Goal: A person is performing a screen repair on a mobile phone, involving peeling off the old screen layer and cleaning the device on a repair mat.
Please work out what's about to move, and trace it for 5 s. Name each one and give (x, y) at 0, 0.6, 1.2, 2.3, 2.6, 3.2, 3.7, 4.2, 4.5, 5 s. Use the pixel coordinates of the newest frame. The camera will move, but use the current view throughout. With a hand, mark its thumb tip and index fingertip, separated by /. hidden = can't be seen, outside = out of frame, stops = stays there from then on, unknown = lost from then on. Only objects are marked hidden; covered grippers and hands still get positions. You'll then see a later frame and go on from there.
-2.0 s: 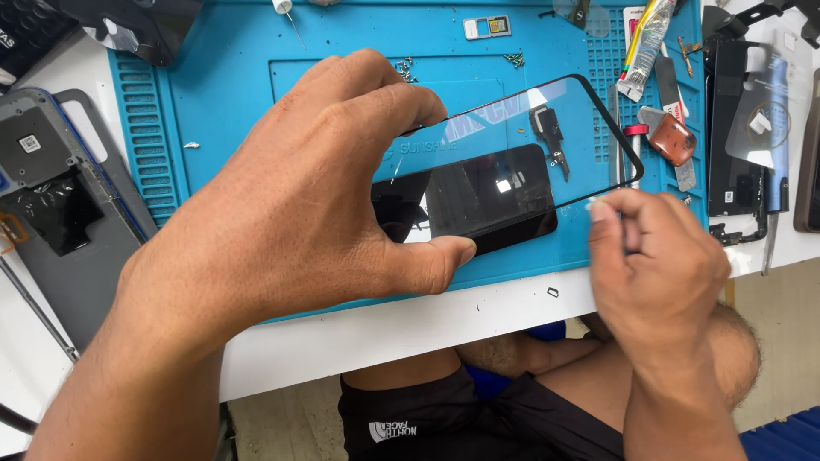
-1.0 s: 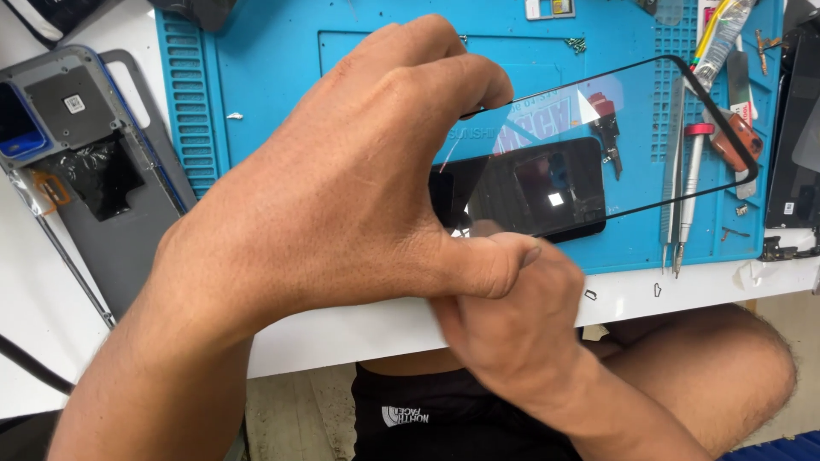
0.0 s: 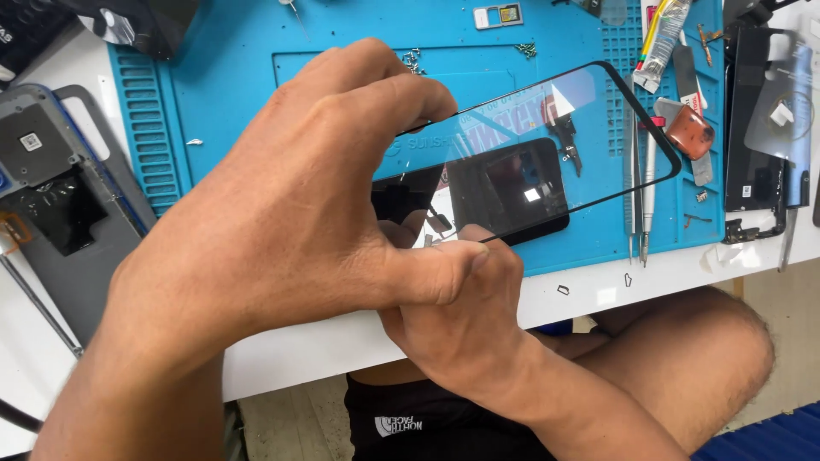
black-bordered clear screen glass: (515, 166) (518, 174) (518, 163) (502, 163) (503, 163) (520, 147) (512, 154) (483, 145) (490, 152) (489, 197)
small white cleaning wipe: (546, 202) (530, 199) (407, 210) (537, 168) (571, 157) (586, 152) (599, 147) (603, 134) (585, 114) (554, 80)
left hand: (472, 259)/(442, 128) (469, 262)/(445, 131) (472, 259)/(445, 124) (464, 256)/(435, 129) (471, 253)/(433, 127) (459, 247)/(432, 126) (468, 252)/(437, 124) (451, 242)/(431, 104) (461, 248)/(436, 120) (462, 265)/(449, 158)
right hand: (401, 256)/(420, 265) (542, 199)/(541, 197) (463, 227)/(467, 257) (463, 174)/(465, 188) (572, 159)/(576, 164) (402, 206)/(437, 244) (616, 149)/(621, 182) (608, 121)/(614, 141) (648, 118)/(643, 127) (541, 252)/(527, 124)

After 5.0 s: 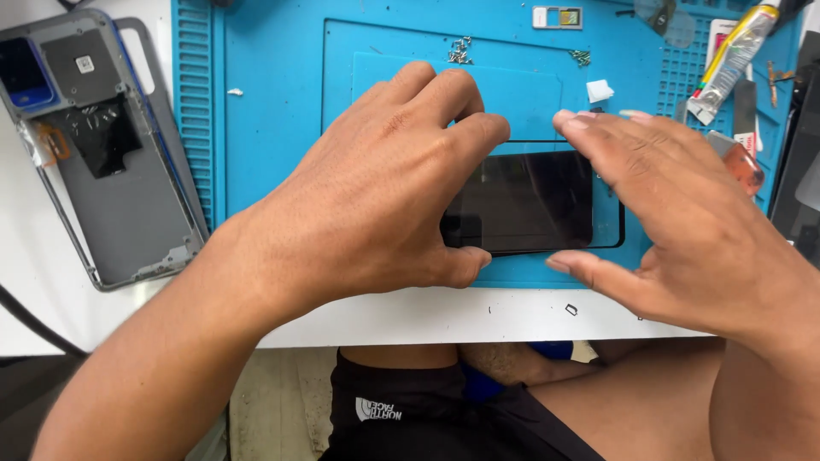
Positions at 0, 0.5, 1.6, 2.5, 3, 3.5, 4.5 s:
black-bordered clear screen glass: (512, 196) (516, 206) (492, 211) (522, 192) (506, 142) (507, 147) (517, 178)
left hand: (472, 260)/(480, 149) (470, 268)/(484, 150) (420, 284)/(408, 160) (484, 262)/(488, 124) (468, 229)/(459, 79) (470, 234)/(463, 87) (479, 253)/(478, 121)
right hand: (554, 264)/(567, 128) (573, 266)/(573, 150) (563, 263)/(565, 179) (603, 248)/(624, 134) (648, 202)/(633, 176) (630, 235)/(568, 208) (721, 166)/(752, 101)

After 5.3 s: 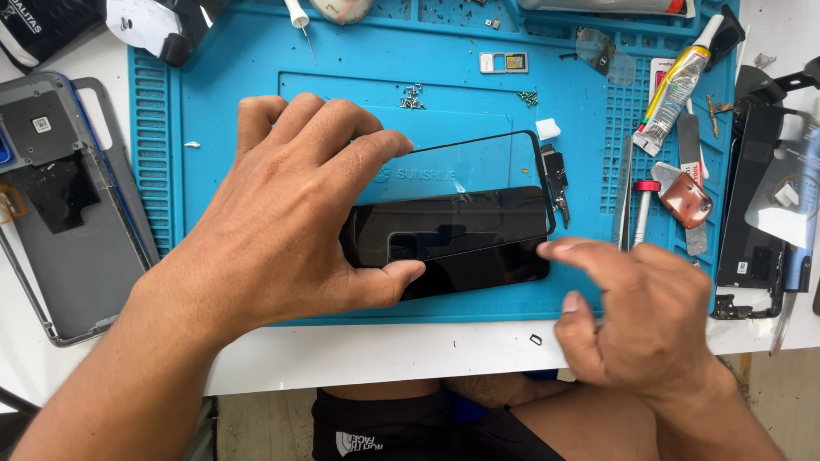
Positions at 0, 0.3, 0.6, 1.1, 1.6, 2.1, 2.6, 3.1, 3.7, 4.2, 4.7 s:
black-bordered clear screen glass: (448, 199) (453, 200) (452, 199) (459, 207) (462, 237) (463, 243) (461, 245) (456, 250) (444, 248) stops
left hand: (421, 276)/(404, 149) (424, 278)/(406, 151) (423, 279)/(402, 149) (429, 284)/(414, 162) (430, 301)/(429, 184) (432, 305)/(430, 192) (433, 308)/(429, 195) (416, 324)/(419, 193) (375, 320)/(358, 203) (367, 319)/(348, 207) (366, 316)/(350, 209)
right hand: (577, 289)/(574, 248) (576, 298)/(571, 263) (558, 298)/(532, 270) (621, 273)/(619, 237) (560, 286)/(556, 164) (531, 302)/(559, 150) (531, 299)/(547, 161) (536, 299)/(551, 164) (541, 297)/(551, 168) stops

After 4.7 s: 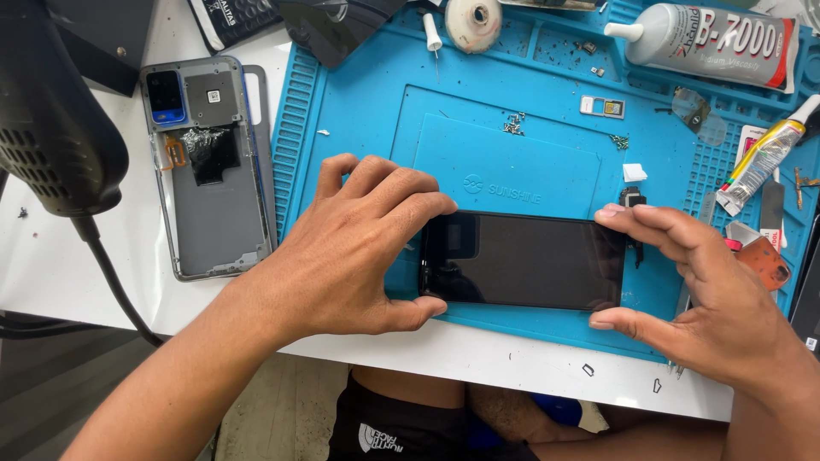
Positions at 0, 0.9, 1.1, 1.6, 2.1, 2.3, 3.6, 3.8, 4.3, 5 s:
left hand: (441, 308)/(448, 208) (426, 318)/(432, 206) (426, 316)/(430, 205) (428, 309)/(427, 198) (423, 310)/(425, 194) (421, 313)/(424, 197) (426, 309)/(436, 207) stops

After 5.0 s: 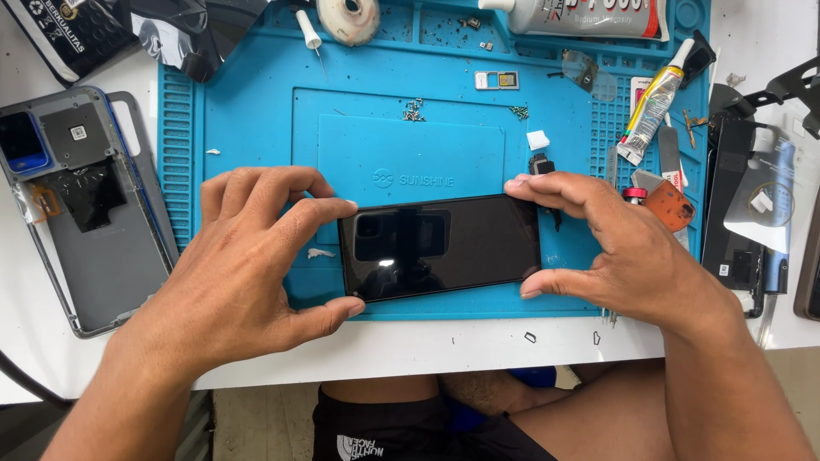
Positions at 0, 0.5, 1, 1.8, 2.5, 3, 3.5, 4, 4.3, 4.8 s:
left hand: (359, 311)/(354, 212) (360, 310)/(354, 212) (359, 309)/(352, 213) (358, 310)/(351, 210) (359, 310)/(354, 210) (357, 309)/(353, 211) (358, 308)/(355, 210) (375, 252)/(363, 180) (375, 216)/(370, 185) (385, 188)/(380, 189)
right hand: (525, 297)/(532, 181) (526, 296)/(531, 183) (531, 306)/(529, 182) (545, 319)/(518, 183) (536, 317)/(522, 180) (536, 326)/(534, 186) (545, 344)/(585, 262) (605, 406)/(613, 401) (651, 405)/(647, 395) (751, 424)/(748, 412)

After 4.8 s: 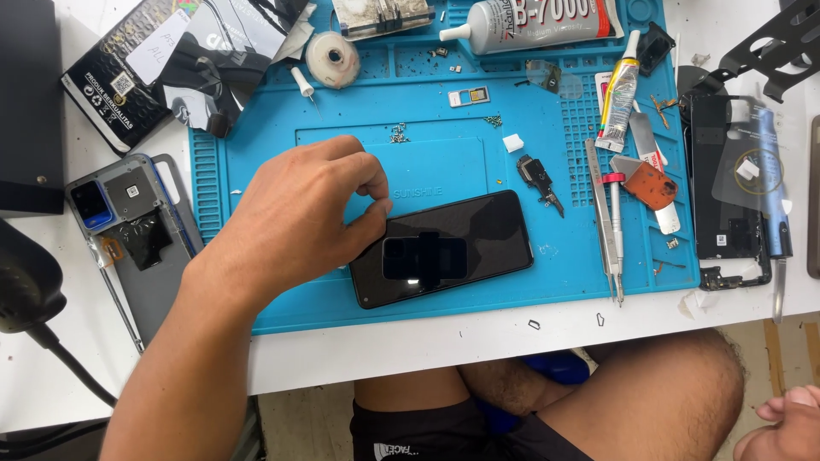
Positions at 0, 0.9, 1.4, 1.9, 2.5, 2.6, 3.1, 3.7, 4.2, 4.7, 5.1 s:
right hand: (797, 399)/(792, 387) (729, 367)/(740, 363) stops

